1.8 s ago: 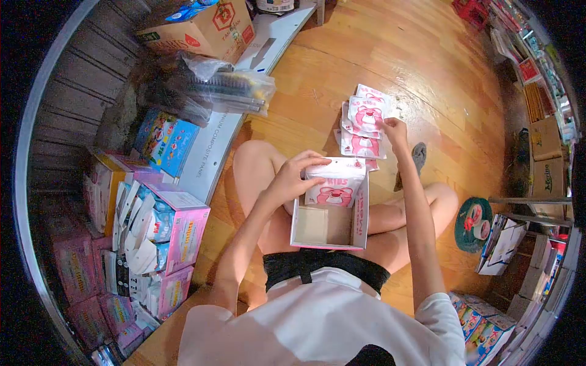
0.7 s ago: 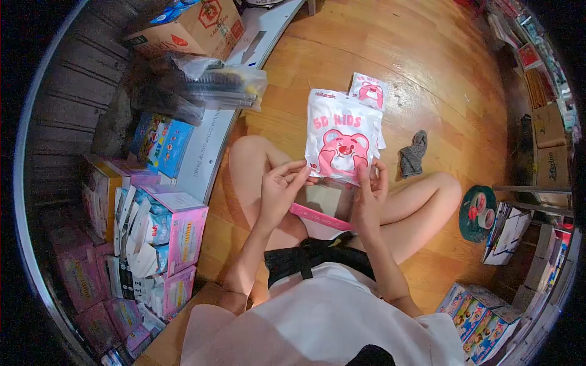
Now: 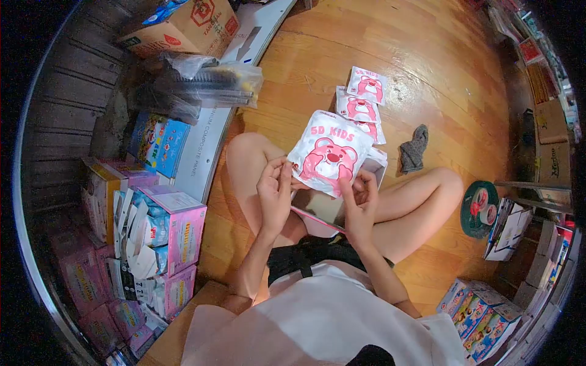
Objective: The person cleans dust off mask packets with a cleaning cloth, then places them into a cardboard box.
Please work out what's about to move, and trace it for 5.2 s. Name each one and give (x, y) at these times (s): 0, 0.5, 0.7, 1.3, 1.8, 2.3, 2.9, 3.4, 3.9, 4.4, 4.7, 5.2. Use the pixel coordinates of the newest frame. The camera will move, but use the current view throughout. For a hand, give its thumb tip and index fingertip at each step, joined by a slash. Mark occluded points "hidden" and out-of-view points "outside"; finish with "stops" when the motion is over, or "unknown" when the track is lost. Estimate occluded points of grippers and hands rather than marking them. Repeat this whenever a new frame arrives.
pink cardboard box: (328, 207) (328, 207) (328, 207) (328, 207) (328, 207) (328, 207) (328, 207) (338, 182) (328, 190) (326, 201) stops
white mask packet with pink bear: (330, 154) (318, 150) (317, 152) (303, 164) (296, 203) (297, 218) (301, 209) (292, 239) (313, 247) (358, 183) (342, 192) (327, 196)
stack of white and pink mask packets: (374, 163) (374, 163) (374, 163) (374, 163) (374, 163) (374, 163) (374, 163) (374, 163) (330, 172) (320, 171) (325, 161) (327, 166)
left hand: (287, 165)/(291, 159) (270, 168)/(275, 160) (291, 170)/(279, 151) (280, 174)/(269, 154) (270, 203)/(274, 181) (295, 197)/(297, 187) (303, 207)/(300, 187) (343, 161)/(344, 124) (312, 162)/(306, 148) (311, 161)/(304, 147) (308, 163)/(304, 149) (304, 163)/(301, 142)
right hand: (343, 182)/(350, 172) (325, 193)/(334, 174) (322, 195)/(330, 177) (306, 207)/(309, 184) (323, 195)/(321, 191) (317, 203)/(318, 198) (322, 198)/(325, 189) (304, 224)/(307, 214) (328, 226)/(326, 213) (388, 174)/(392, 164) (376, 181)/(378, 170) (354, 193)/(350, 187)

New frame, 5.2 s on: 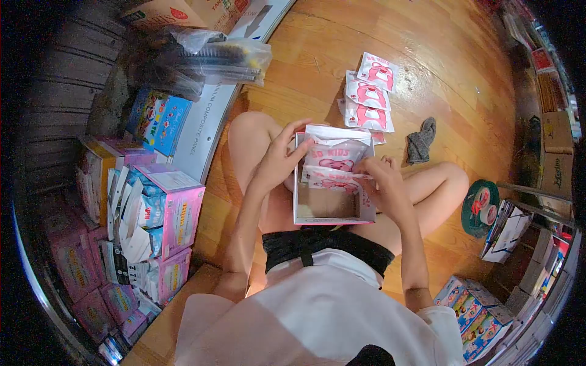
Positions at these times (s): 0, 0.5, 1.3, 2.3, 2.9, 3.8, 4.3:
white mask packet with pink bear: (335, 180) (345, 175) (330, 171) (333, 163) (331, 165) (345, 161) (341, 168)
white mask packet with pink bear: (377, 72) (377, 72) (377, 72) (377, 72) (380, 71) (438, 164) (429, 182)
left hand: (312, 144)/(311, 122) (340, 187)/(342, 172) (334, 201)/(342, 183) (337, 202)/(341, 175) (340, 204)/(341, 178) (331, 166)/(337, 141) (328, 161)/(333, 144)
right hand: (363, 179)/(360, 173) (366, 179)/(363, 170) (356, 175)/(359, 166) (399, 109)/(406, 105) (394, 76)/(394, 79) (419, 171)/(412, 161) (411, 173)/(399, 180)

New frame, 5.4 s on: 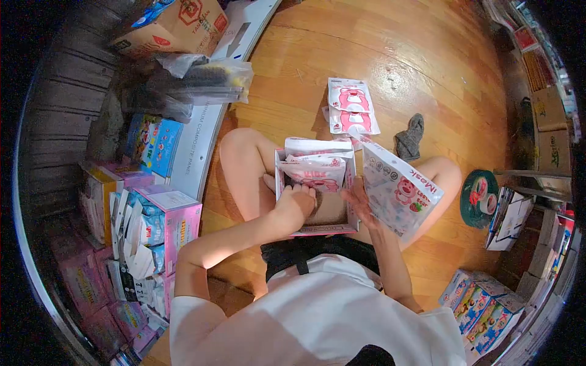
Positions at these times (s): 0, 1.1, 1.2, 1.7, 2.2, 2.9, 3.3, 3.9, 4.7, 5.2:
pink cardboard box: (317, 192) (316, 194) (316, 188) (320, 184) (320, 184) (333, 173) (338, 154) (341, 134) (333, 130) (333, 130)
white mask packet with pink bear: (398, 188) (305, 187) (322, 192) (327, 195) (319, 220) (345, 156) (351, 134) (342, 152) (338, 136) (335, 144)
stack of white and pink mask packets: (317, 152) (317, 152) (317, 152) (317, 152) (317, 152) (317, 152) (317, 152) (317, 152) (317, 152) (304, 136)
left hand: (308, 203)/(306, 196) (291, 183)/(295, 153) (302, 199)/(320, 178) (280, 174)/(276, 157) (295, 167)/(297, 141) (308, 132)/(308, 113) (311, 116)/(311, 100) (319, 114)/(316, 95) (291, 130)/(283, 116) (294, 131)/(282, 116)
right hand: (389, 179)/(376, 187) (338, 193)/(346, 167) (336, 197)/(343, 170) (339, 204)/(343, 195) (327, 230)/(327, 222) (369, 157)/(368, 152) (369, 135)/(369, 130) (358, 152)/(355, 146) (348, 120)/(348, 89) (351, 134)/(345, 122)

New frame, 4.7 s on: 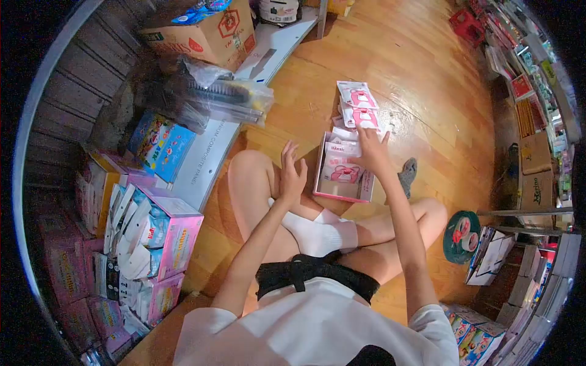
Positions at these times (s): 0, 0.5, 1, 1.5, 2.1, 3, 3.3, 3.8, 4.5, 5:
white mask packet with pink bear: (343, 172) (339, 179) (365, 204) (346, 189) hidden hidden hidden hidden hidden hidden
stack of white and pink mask packets: (344, 149) (342, 165) (365, 197) (349, 190) (351, 199) (339, 196) (350, 195) (337, 209) (341, 229) (333, 231)
left hand: (302, 160)/(297, 146) (305, 162)/(296, 146) (351, 222)/(348, 153) (334, 209)/(329, 180) (333, 220)/(320, 177) (340, 233)/(322, 190) (331, 229)/(311, 187) (328, 247)/(309, 189) (321, 254)/(318, 219) (321, 256)/(317, 214)
right hand: (353, 158)/(358, 131) (355, 171)/(352, 159) (385, 185)/(384, 176) (368, 186)/(378, 167) (374, 199)/(357, 195) (361, 197)/(346, 189) (364, 204)/(362, 188) (344, 218)/(357, 190) (358, 264)/(349, 206) (352, 236)/(353, 218)

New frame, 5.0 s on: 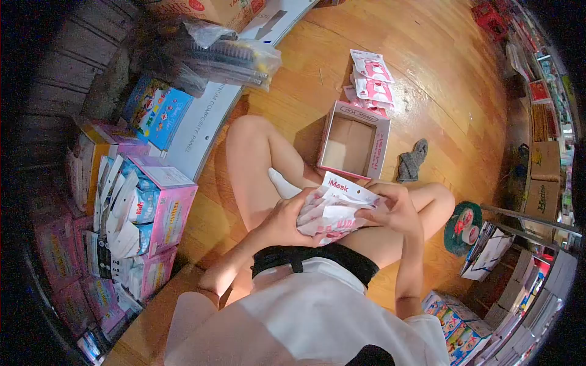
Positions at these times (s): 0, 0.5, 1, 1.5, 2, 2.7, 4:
stack of white and pink mask packets: (337, 210) (331, 226) (360, 219) (356, 203) (353, 203) (347, 198) (353, 138)
right hand: (359, 219)/(362, 199) (342, 221)/(343, 203) (393, 199)/(387, 167) (377, 187)/(383, 179) (376, 194)/(381, 173) (359, 215)/(362, 188) (367, 142)/(357, 114)

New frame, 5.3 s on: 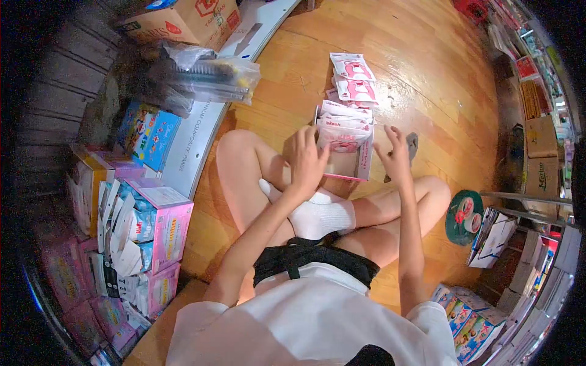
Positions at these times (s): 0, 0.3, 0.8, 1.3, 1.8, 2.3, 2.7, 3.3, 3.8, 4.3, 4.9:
white mask packet with pink bear: (353, 68) (353, 68) (353, 68) (353, 68) (352, 68) (320, 134) (273, 176) (289, 171) (294, 156) (340, 237) (342, 149)
white mask packet with pink bear: (356, 90) (356, 90) (356, 90) (356, 90) (356, 90) (356, 90) (355, 84) (372, 79) (316, 191) (342, 242) (342, 153)
left hand: (327, 146)/(319, 131) (325, 145)/(315, 124) (325, 143)/(316, 119) (284, 169)/(270, 146) (259, 169)/(252, 152) (318, 149)/(312, 136) (253, 172)/(257, 164) (261, 163)/(277, 156) (312, 186)/(307, 171) (341, 259)/(337, 227) (330, 161)/(327, 138)
right hand: (376, 146)/(387, 126) (365, 147)/(373, 130) (366, 143)/(376, 129) (393, 97)/(399, 93) (374, 71)/(375, 74) (377, 125)/(373, 109) (368, 90)/(377, 99) (407, 96)/(414, 97) (347, 197)/(355, 185) (365, 238)/(358, 223) (375, 148)/(364, 142)

